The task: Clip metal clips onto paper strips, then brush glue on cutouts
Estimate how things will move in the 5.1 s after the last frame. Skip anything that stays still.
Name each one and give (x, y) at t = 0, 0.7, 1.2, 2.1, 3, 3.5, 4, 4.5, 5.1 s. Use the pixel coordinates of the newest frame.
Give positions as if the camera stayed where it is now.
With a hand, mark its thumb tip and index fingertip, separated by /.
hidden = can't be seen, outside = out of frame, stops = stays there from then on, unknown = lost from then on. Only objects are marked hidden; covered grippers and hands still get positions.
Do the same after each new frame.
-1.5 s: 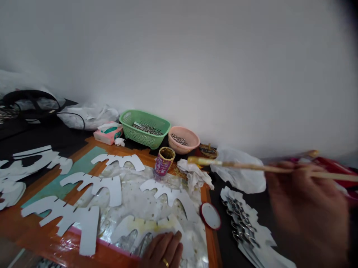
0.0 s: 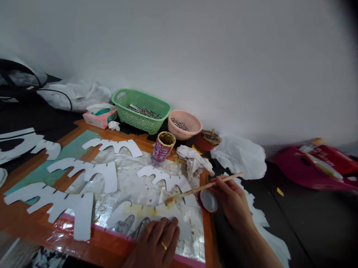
wooden glue brush: (204, 188) (207, 191) (202, 194) (204, 194) (203, 195) (201, 201) (194, 197) (198, 204) (216, 195)
right hand: (216, 178)/(218, 179) (219, 180)/(220, 182) (214, 182)/(216, 183) (216, 185)/(217, 184) (215, 190)/(217, 190) (214, 195)/(217, 195) (205, 195)/(210, 195) (207, 205)/(215, 206) (229, 201)/(241, 205)

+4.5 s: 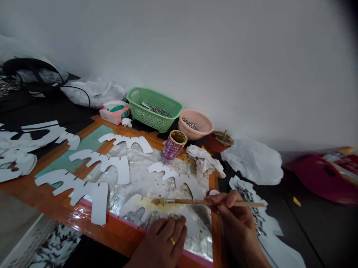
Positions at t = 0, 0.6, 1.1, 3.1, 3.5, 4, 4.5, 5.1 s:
wooden glue brush: (209, 203) (228, 195) (253, 190) (214, 112) (242, 114) (274, 110) (330, 64) outside
left hand: (181, 248)/(185, 227) (181, 247)/(186, 228) (174, 234)/(183, 227) (152, 178)/(154, 185) (148, 181)/(153, 186) stops
right hand: (218, 205)/(226, 207) (243, 203)/(255, 208) (270, 197)/(278, 197) (211, 106)/(216, 108) (254, 100)/(258, 106) (304, 96)/(302, 110) outside outside

